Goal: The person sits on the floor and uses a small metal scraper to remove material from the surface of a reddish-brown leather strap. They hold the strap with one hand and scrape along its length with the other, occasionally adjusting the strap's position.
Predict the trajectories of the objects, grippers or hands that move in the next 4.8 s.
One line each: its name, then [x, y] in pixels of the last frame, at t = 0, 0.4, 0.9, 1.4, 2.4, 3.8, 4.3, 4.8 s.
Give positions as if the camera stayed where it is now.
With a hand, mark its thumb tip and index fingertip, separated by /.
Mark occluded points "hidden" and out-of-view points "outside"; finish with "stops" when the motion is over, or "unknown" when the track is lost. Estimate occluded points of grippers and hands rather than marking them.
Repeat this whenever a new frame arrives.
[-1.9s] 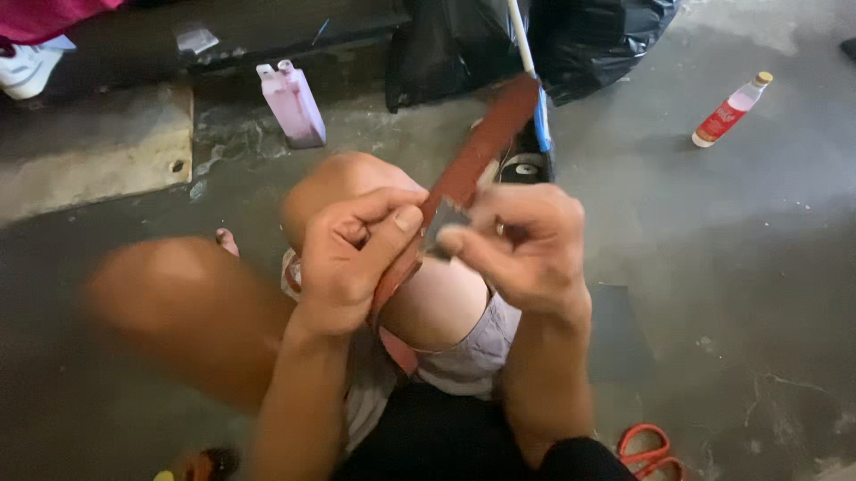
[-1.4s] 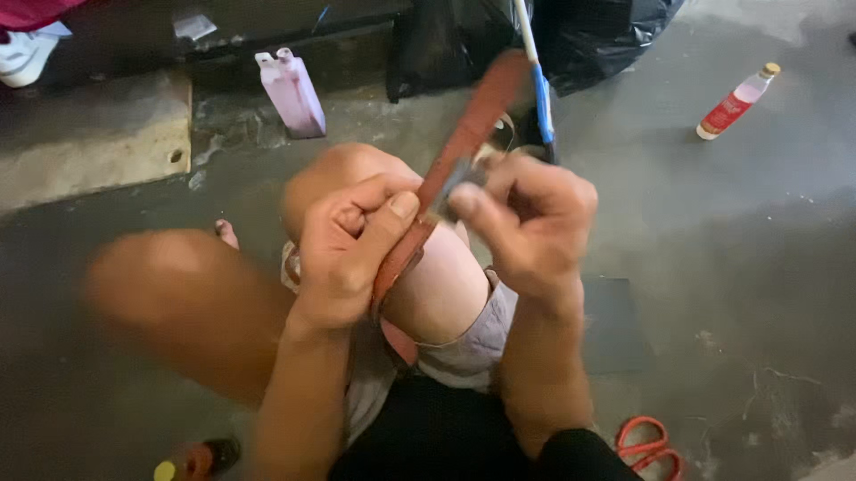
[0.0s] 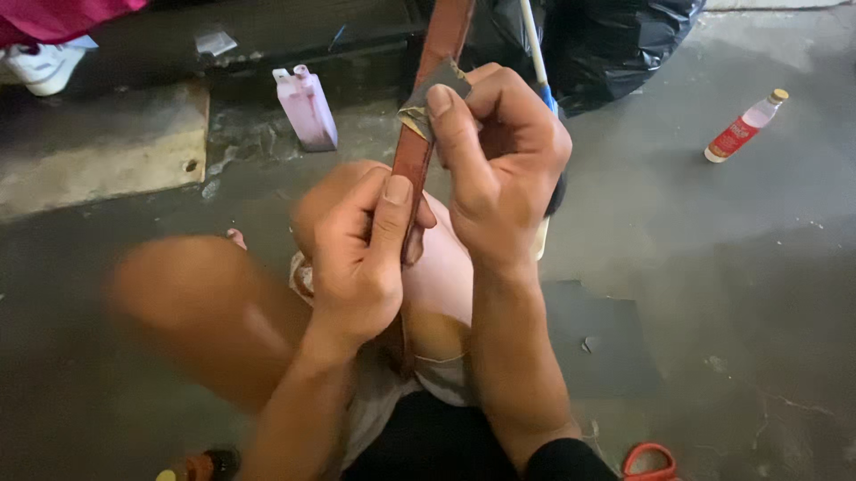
reddish-brown leather strap: [408, 180] [371, 190] [329, 235] [335, 231] [324, 238] [407, 188] [404, 193] [398, 208]
small grey scraper piece: [435, 96] [416, 102] [353, 207] [372, 187] [343, 201] [437, 131] [428, 155] [421, 168]
left hand: [396, 184]/[426, 227] [356, 150]/[346, 208] [339, 140]/[358, 188] [345, 154]/[356, 199] [340, 149]/[354, 190] [445, 35]/[437, 103] [433, 41]/[430, 97] [434, 43]/[431, 108]
right hand: [440, 86]/[469, 146] [425, 101]/[439, 159] [351, 210]/[368, 218] [378, 183]/[396, 209] [341, 200]/[360, 216] [452, 122]/[458, 155] [440, 153]/[445, 176] [432, 161]/[441, 189]

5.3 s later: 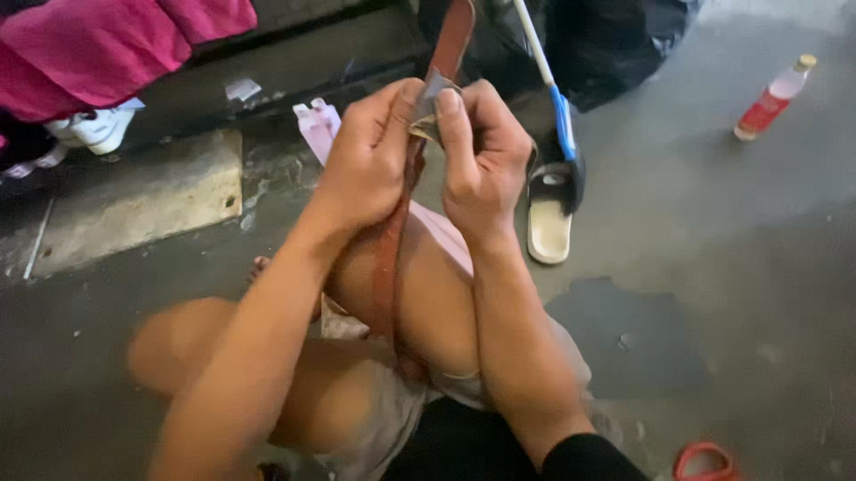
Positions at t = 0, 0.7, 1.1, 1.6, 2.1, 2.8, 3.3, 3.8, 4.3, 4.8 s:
reddish-brown leather strap: [399, 214] [388, 218] [392, 209] [392, 218] [387, 193] [391, 214] [390, 217] [389, 223] [390, 220] [399, 205]
small grey scraper piece: [432, 104] [410, 121] [417, 110] [418, 113] [465, 110] [416, 110] [427, 83] [431, 76] [460, 139] [445, 109]
left hand: [420, 89]/[420, 133] [411, 78]/[409, 123] [410, 76]/[406, 124] [409, 83]/[405, 133] [384, 46]/[398, 106] [407, 56]/[395, 121] [414, 59]/[414, 123] [415, 64]/[407, 126] [414, 66]/[391, 124] [421, 77]/[422, 102]
right hand: [450, 97]/[455, 142] [430, 113]/[434, 153] [438, 107]/[441, 153] [444, 104]/[440, 146] [487, 109]/[473, 153] [433, 108]/[434, 150] [444, 79]/[442, 125] [454, 76]/[448, 118] [480, 136]/[463, 175] [465, 104]/[462, 152]

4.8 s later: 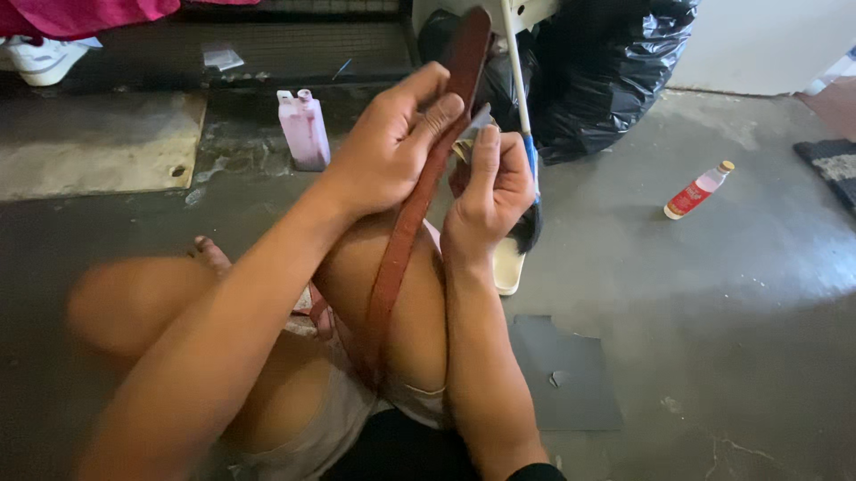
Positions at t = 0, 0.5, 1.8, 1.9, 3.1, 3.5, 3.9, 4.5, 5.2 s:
small grey scraper piece: [472, 132] [428, 167] [436, 147] [461, 133] [457, 116] [462, 126] [508, 136] [497, 162] [456, 163]
left hand: [463, 99]/[456, 122] [441, 78]/[415, 137] [437, 91]/[416, 143] [444, 92]/[416, 145] [429, 79]/[413, 133] [438, 87]/[418, 145] [440, 90]/[413, 146] [441, 91]/[424, 148] [449, 93]/[421, 150]
right hand: [493, 132]/[479, 175] [441, 166]/[439, 201] [452, 148]/[444, 188] [479, 131]/[463, 167] [477, 122]/[458, 152] [486, 115]/[468, 154] [535, 134]/[505, 168] [517, 163]/[503, 188] [438, 186]/[438, 136]

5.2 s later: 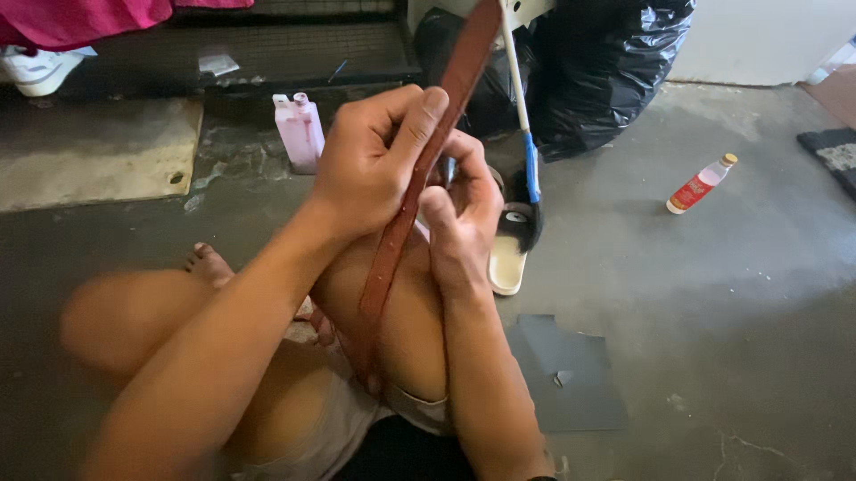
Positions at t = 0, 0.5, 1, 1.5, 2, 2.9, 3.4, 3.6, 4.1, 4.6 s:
reddish-brown leather strap: [408, 207] [413, 214] [414, 214] [401, 211] [399, 205] [411, 215] [412, 217] [414, 219] [405, 226] [401, 228]
small grey scraper piece: [449, 168] [467, 155] hidden hidden hidden [450, 174] [464, 181] [452, 184] [449, 181] [457, 155]
left hand: [439, 96]/[413, 156] [456, 113]/[439, 175] [458, 118]/[440, 180] [420, 79]/[394, 138] [414, 81]/[412, 127] [438, 105]/[422, 153] [446, 116]/[425, 160] [456, 122]/[433, 167] [457, 124]/[441, 177] [455, 122]/[439, 175]
right hand: [431, 193]/[430, 140] [450, 160]/[452, 137] [489, 129]/[472, 136] [412, 174]/[422, 197] [468, 165]/[440, 138] [444, 185]/[456, 193] [469, 185]/[468, 191] [457, 184]/[462, 208] [454, 181]/[448, 201] [469, 148]/[458, 177]

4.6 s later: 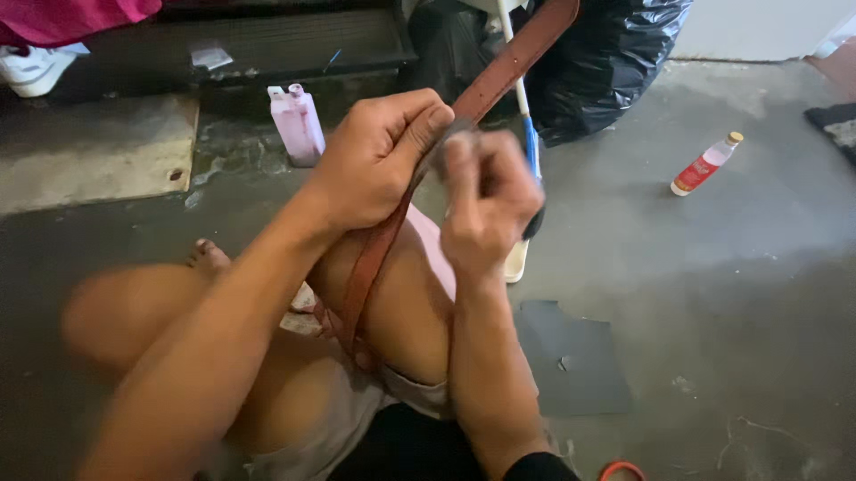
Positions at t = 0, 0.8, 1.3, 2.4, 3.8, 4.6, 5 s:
reddish-brown leather strap: [395, 218] [390, 221] [391, 220] [392, 225] [394, 224] [391, 224] [369, 218]
small grey scraper piece: [448, 142] [450, 147] [456, 145] [507, 126] [456, 147] [461, 148] [451, 149]
left hand: [444, 108]/[430, 163] [447, 110]/[413, 157] [439, 107]/[415, 161] [450, 118]/[415, 159] [438, 112]/[413, 162] [446, 130]/[419, 188] [454, 146]/[401, 190]
right hand: [460, 134]/[450, 164] [458, 151]/[452, 184] [473, 133]/[458, 162] [528, 123]/[500, 164] [468, 144]/[455, 168] [474, 145]/[461, 178] [447, 145]/[445, 181]

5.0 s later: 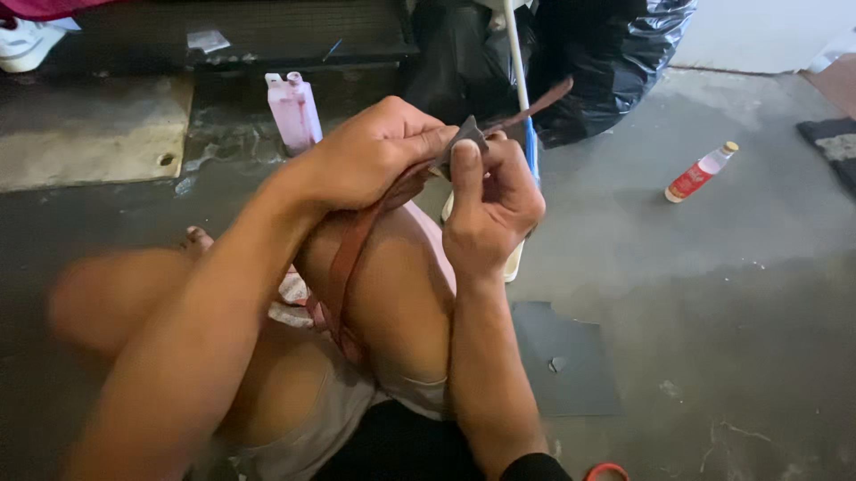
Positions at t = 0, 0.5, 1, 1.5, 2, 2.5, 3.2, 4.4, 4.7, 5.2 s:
reddish-brown leather strap: [376, 210] [378, 212] [379, 211] [383, 214] [380, 211] [388, 209] [394, 217] [403, 216] [403, 217] [392, 220]
small grey scraper piece: [463, 142] [480, 129] [457, 147] [469, 137] [472, 134] [532, 149] [484, 151] [534, 148] [524, 157] [496, 147]
left hand: [466, 139]/[410, 182] [459, 146]/[422, 185] [458, 151]/[420, 188] [458, 143]/[423, 185] [453, 140]/[417, 178] [463, 123]/[418, 159] [466, 133]/[423, 171] [472, 138]/[432, 171] [472, 136]/[429, 172] [467, 134]/[422, 176]
right hand: [460, 138]/[455, 175] [492, 131]/[473, 166] [458, 144]/[457, 179] [479, 136]/[461, 167] [481, 139]/[463, 172] [546, 157]/[522, 191] [494, 153]/[481, 197] [545, 151]/[524, 181] [535, 164]/[511, 188] [502, 153]/[489, 199]

